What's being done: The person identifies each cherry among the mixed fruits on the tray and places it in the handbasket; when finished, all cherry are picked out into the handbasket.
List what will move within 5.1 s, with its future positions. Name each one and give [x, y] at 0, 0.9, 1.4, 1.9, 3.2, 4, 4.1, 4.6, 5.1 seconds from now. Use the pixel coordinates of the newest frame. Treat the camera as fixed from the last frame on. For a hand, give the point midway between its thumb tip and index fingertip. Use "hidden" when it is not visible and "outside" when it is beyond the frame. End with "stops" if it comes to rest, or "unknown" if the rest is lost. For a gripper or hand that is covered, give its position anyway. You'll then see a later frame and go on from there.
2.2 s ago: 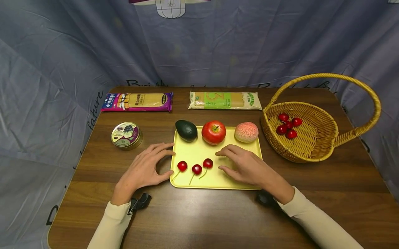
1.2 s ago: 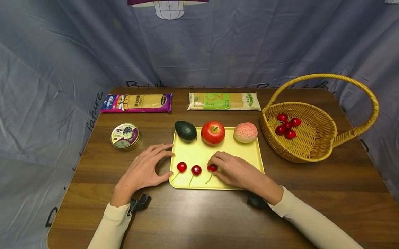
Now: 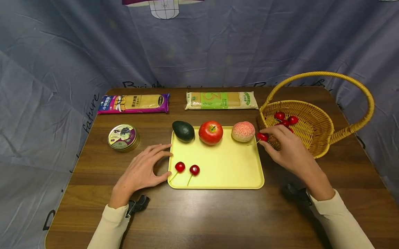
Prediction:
red cherry with stem: [262, 137] [285, 128] [283, 127] [286, 129] [283, 131] stops
right hand: [266, 139] [291, 128] [289, 129] [290, 132] [254, 136] [215, 162] [212, 164] [199, 174] [199, 176]

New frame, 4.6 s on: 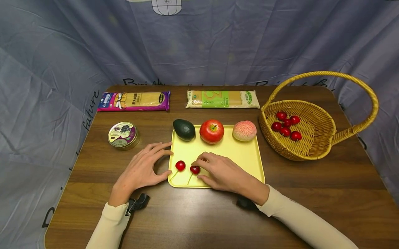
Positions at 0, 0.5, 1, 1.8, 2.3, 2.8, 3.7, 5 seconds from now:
dark red cherry with stem: [195, 169] [198, 171] [215, 157] [260, 135] [284, 132] [294, 128] [297, 127] hidden
right hand: [199, 173] [200, 175] [216, 161] [262, 138] [286, 133] [298, 128] [301, 128] [274, 129]

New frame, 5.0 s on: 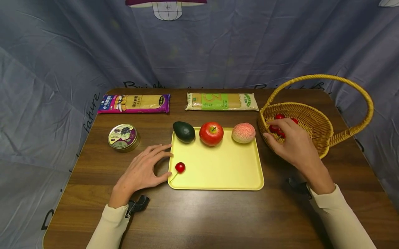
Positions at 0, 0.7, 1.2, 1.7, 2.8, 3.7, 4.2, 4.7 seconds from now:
bright red cherry with stem: [180, 167] [180, 167] [180, 167] [180, 167] [182, 170] [207, 157] [227, 148] [257, 140]
right hand: [272, 131] [223, 148] [197, 163] [188, 170] [186, 173] [211, 162] [230, 152] [260, 142]

